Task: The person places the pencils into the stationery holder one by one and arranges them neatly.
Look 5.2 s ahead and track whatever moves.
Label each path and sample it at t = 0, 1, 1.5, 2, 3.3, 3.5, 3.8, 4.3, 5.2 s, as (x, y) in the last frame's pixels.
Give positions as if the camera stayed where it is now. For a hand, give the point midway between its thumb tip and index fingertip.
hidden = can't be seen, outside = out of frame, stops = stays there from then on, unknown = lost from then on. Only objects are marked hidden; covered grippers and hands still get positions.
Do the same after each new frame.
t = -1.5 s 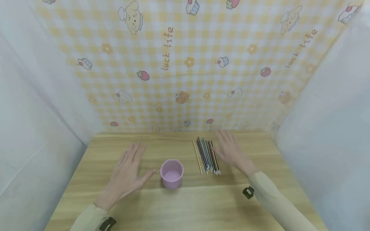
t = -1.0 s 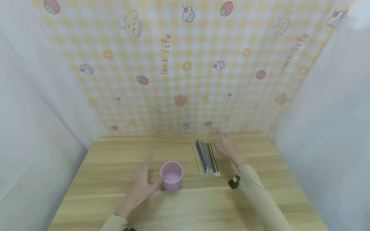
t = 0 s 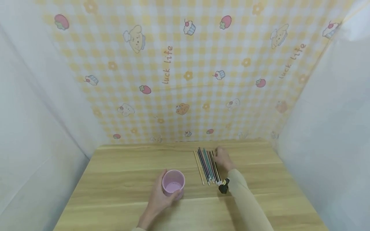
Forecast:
pink cylindrical pencil holder: (173, 184) (174, 183) (175, 179) stops
black striped pencil: (217, 167) (218, 165) (218, 160) (216, 152) (202, 133) (196, 136) (183, 149) (176, 163) (171, 165)
left hand: (171, 182) (172, 181) (173, 177) (173, 176) stops
right hand: (213, 154) (215, 156) (216, 149) (214, 138) (206, 123) (201, 127) (188, 138) (176, 152) (169, 157)

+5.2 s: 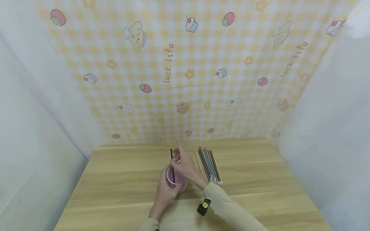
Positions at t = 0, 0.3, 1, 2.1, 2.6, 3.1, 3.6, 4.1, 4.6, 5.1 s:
yellow pencil: (216, 166) (216, 166) (216, 166) (216, 166) (216, 166) (218, 167) (219, 164) (217, 155) (214, 149) (209, 143)
right hand: (170, 157) (175, 154) (193, 133) (212, 147) (212, 154) (212, 157) (212, 151) (212, 139) (212, 132) (210, 127)

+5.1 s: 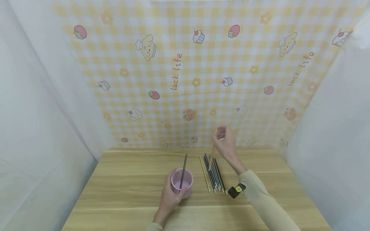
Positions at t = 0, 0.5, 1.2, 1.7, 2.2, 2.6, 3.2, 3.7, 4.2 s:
yellow pencil: (213, 150) (208, 144) (195, 155) (187, 168) (184, 172) stops
right hand: (215, 133) (210, 133) (196, 143) (188, 154) (184, 161) (194, 152) (210, 142) (216, 146) (217, 157)

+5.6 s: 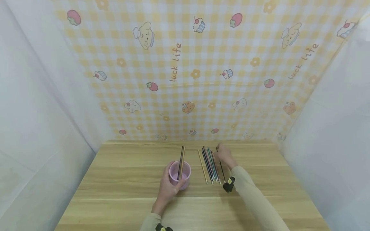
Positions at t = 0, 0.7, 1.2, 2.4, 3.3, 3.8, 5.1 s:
dark striped pencil: (221, 166) (217, 157) (207, 153) (187, 156) (184, 163) stops
right hand: (215, 152) (210, 138) (202, 134) (188, 142) (199, 143) (208, 143) (212, 155)

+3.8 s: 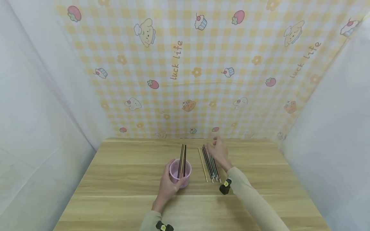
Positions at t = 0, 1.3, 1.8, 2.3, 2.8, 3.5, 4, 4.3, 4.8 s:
red striped pencil: (216, 166) (216, 166) (216, 165) (216, 160) (217, 156) (214, 147) (206, 139) (196, 141) (189, 153)
right hand: (209, 141) (212, 153) (213, 152) (212, 146) (213, 140) (217, 133) (211, 127) (199, 128) (189, 141)

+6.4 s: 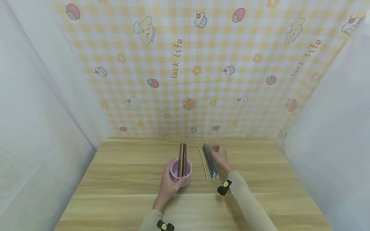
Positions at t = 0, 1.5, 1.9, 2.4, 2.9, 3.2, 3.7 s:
green striped pencil: (213, 161) (215, 160) (216, 158) (216, 156) (214, 150) (213, 147) (211, 138)
right hand: (210, 148) (210, 153) (212, 150) (213, 146) (213, 141) (213, 137) (212, 132)

